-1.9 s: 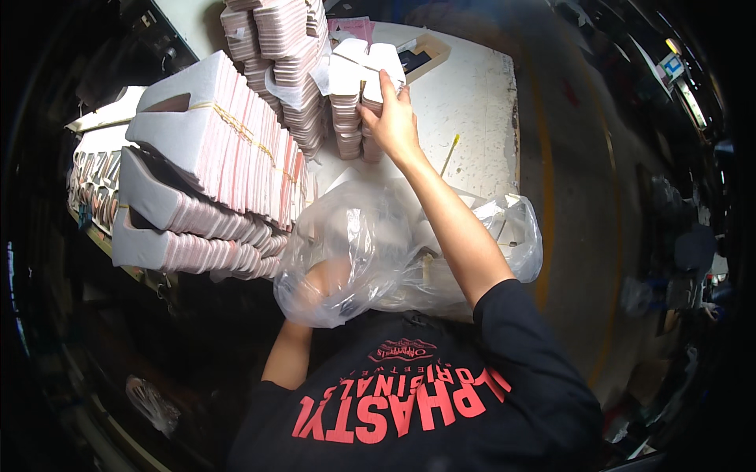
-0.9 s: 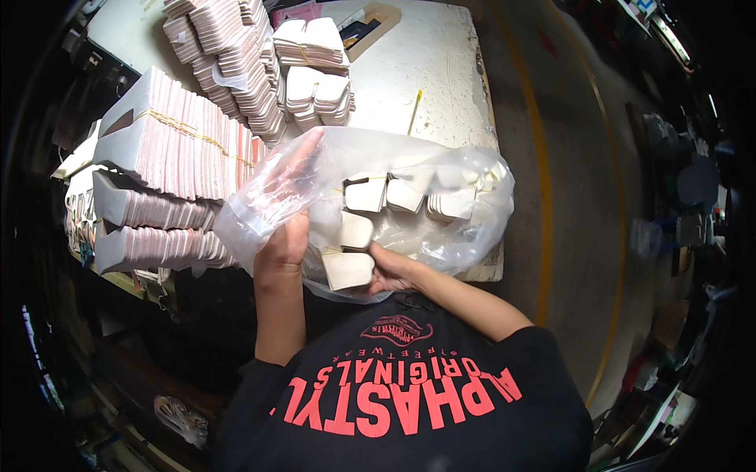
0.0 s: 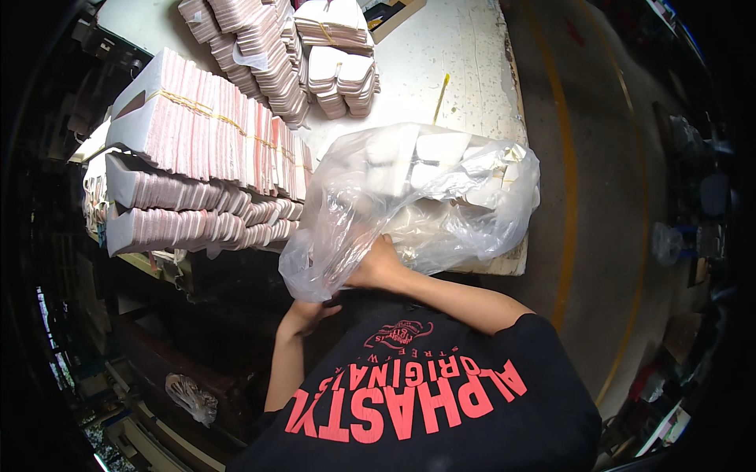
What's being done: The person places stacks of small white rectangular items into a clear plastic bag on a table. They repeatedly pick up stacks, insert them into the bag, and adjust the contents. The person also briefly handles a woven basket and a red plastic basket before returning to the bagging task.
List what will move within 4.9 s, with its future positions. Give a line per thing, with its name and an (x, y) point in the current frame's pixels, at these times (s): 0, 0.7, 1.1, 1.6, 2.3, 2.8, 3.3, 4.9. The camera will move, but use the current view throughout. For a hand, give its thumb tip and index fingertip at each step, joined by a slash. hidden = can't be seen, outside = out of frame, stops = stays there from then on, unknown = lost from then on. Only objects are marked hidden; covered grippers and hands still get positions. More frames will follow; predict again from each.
clear plastic bag: (408, 206) (401, 201) (408, 203) (403, 188) (388, 197) (430, 181) stops
stack of white cut pieces: (343, 236) (339, 225) (342, 224) (339, 209) hidden hidden hidden hidden
left hand: (327, 280)/(330, 273) (312, 289)/(322, 262) (335, 256)/(336, 244) (342, 268)/(343, 260) (330, 255)/(332, 247) (402, 303)/(399, 302) (500, 284)/(498, 282) outside/(463, 3)
right hand: (337, 275)/(338, 225) (349, 242)/(339, 217) (331, 245)/(316, 217) (359, 262)/(339, 228) (382, 49)/(379, 36) (582, 150)/(575, 149) (572, 230)/(566, 231) (491, 10)/(494, 14)

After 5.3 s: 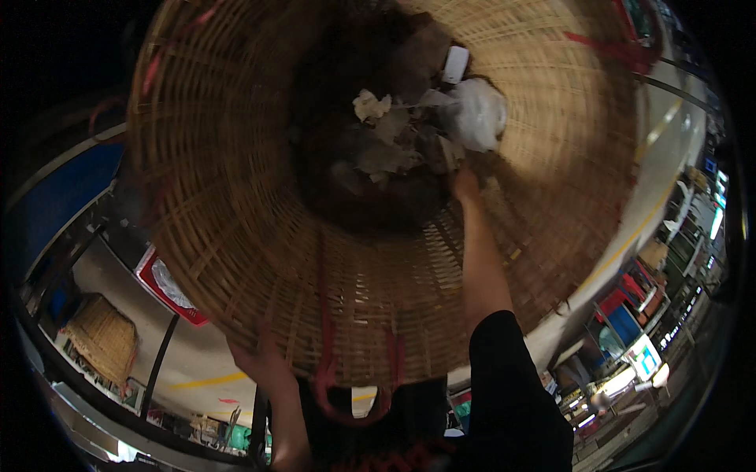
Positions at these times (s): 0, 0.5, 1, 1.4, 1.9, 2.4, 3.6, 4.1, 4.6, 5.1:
thin stack of white cut pieces: (446, 153) (467, 164) (477, 249) (467, 288) (421, 288) (436, 442) outside stops
small stack of white cut pieces: hidden hidden (266, 96) (275, 93) (238, 158) (137, 274) outside (388, 365) (383, 341) (373, 350)
left hand: (260, 322)/(232, 310) (320, 372)/(292, 350) (255, 155)/(238, 140) (283, 94)/(278, 70) (248, 166)/(235, 179) (165, 282)/(157, 303) outside (364, 406)/(339, 377) (384, 395)/(351, 366) (399, 419)/(365, 389)
right hand: (450, 171)/(460, 160) (479, 178)/(487, 160) (509, 265)/(507, 247) (495, 310)/(495, 295) (468, 311)/(469, 296) (509, 407)/(498, 380) unknown

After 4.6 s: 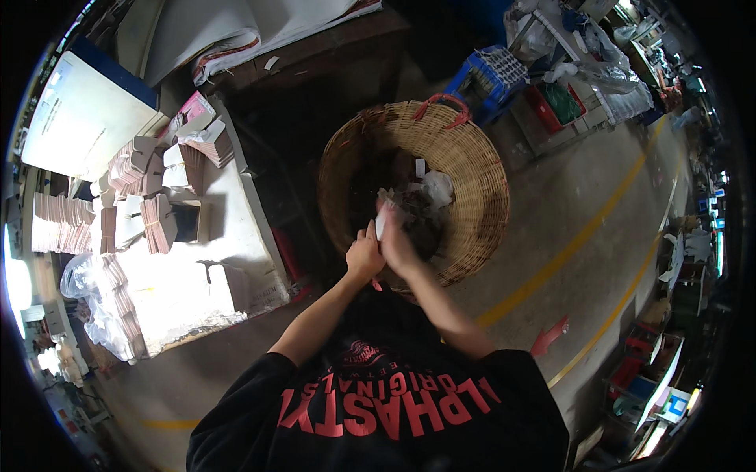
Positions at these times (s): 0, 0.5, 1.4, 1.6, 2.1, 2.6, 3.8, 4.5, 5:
small stack of white cut pieces: (383, 221) (380, 205) (393, 207) (385, 273) (415, 206) (278, 191) (217, 288) stops
left hand: (381, 247)/(370, 222) (386, 234)/(375, 217) (354, 255)/(337, 235) (292, 288)/(286, 272) (230, 330)/(229, 319) (239, 380)/(241, 379) (226, 431)/(230, 425) (216, 419)/(220, 417) (205, 410)/(211, 411)
right hand: (391, 215)/(380, 208) (370, 236)/(358, 217) (414, 213)/(399, 213) (386, 269)/(390, 270) (421, 232)/(414, 230) (274, 207)/(282, 187) (264, 370)/(265, 361) (297, 384)/(304, 386) (282, 351)/(291, 353)

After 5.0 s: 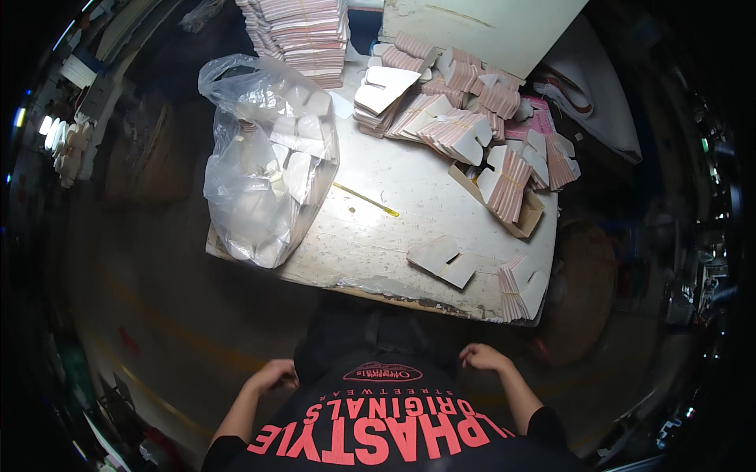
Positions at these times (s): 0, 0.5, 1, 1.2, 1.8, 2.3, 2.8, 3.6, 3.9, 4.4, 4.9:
clear plastic bag: (269, 159) (269, 159) (269, 159) (263, 153) (243, 143) (255, 149) (268, 161) (262, 155) (267, 157) (276, 164) (264, 158)
stack of white cut pieces: (384, 91) (384, 91) (384, 91) (385, 93) (355, 96) (232, 139) (260, 146) (241, 126) stops
stack of white cut pieces: (374, 118) (374, 118) (374, 118) (374, 118) (374, 118) (374, 118) (374, 118) (399, 110) (395, 110) (389, 112) (240, 151)
left hand: (291, 370)/(298, 375) (275, 285)/(272, 284) (204, 186)/(208, 193) (266, 195)/(267, 172) (227, 180)/(236, 168) (204, 136)/(242, 133) (249, 134)/(255, 138) (220, 126)/(216, 118) (246, 191)/(254, 161) (249, 224)/(258, 200) (181, 150)/(216, 144)
right hand: (462, 356)/(460, 360) (402, 320)/(407, 325) (374, 239)/(382, 228) (368, 113)/(415, 81) (360, 100)/(378, 63) (236, 168)/(213, 125) (278, 199)/(278, 186) (387, 115)/(420, 115) (368, 125)/(414, 123) (380, 116)/(401, 112) (251, 175)/(250, 136)

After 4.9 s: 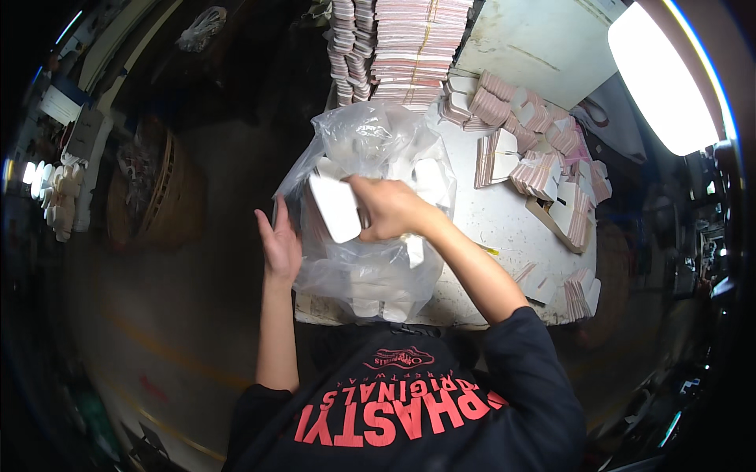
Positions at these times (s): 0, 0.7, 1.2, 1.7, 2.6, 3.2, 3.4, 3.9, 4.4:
clear plastic bag: (372, 212) (367, 208) (366, 218) (361, 216) (356, 215) (359, 210) (354, 217) (353, 205) (367, 209)
stack of white cut pieces: (343, 206) (332, 221) (346, 215) stops
banded stack of white cut pieces: (571, 212) (571, 212) (571, 212) (573, 202) (311, 239) (311, 248) (304, 248) (310, 256) (342, 255)
left hand: (254, 208)/(286, 192) (301, 230)/(289, 205) (317, 280)/(335, 267) (302, 280)/(310, 278) (261, 235)/(270, 240) (257, 231)/(267, 245) (254, 228)/(265, 244) (260, 222)/(263, 247) (277, 222)/(265, 201)
right hand: (365, 235)/(350, 187) (345, 238)/(314, 204) (445, 212)/(446, 171) (560, 210)/(593, 208) (322, 249)/(327, 224) (314, 268)/(323, 239) (312, 249)/(314, 230) (278, 243)/(278, 221) (322, 238)/(313, 222)

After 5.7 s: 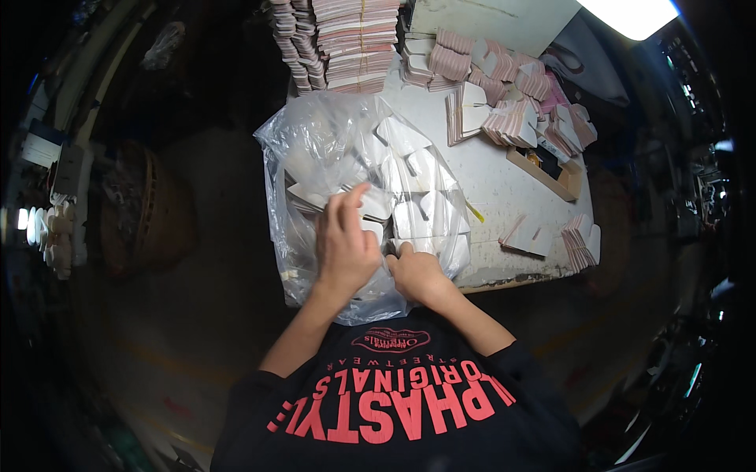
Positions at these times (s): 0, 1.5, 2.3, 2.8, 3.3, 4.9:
clear plastic bag: (364, 206) (361, 191) (369, 180) (346, 184) stops
tied stack of white cut pieces: (512, 123) (512, 123) (525, 145) (407, 202) (309, 152) hidden
banded stack of white cut pieces: (467, 113) (467, 113) (467, 113) (467, 113) (467, 113) (353, 195)
left hand: (362, 230)/(362, 194) (316, 180)/(330, 144) (319, 68)/(365, 50) (339, 191)/(346, 149) (291, 161)/(282, 152) (311, 201)/(339, 165)
right hand: (400, 273)/(397, 264) (446, 160)/(464, 122) (544, 142)/(555, 134) (482, 160)/(446, 125) (318, 134)/(320, 137) (405, 197)/(388, 178)

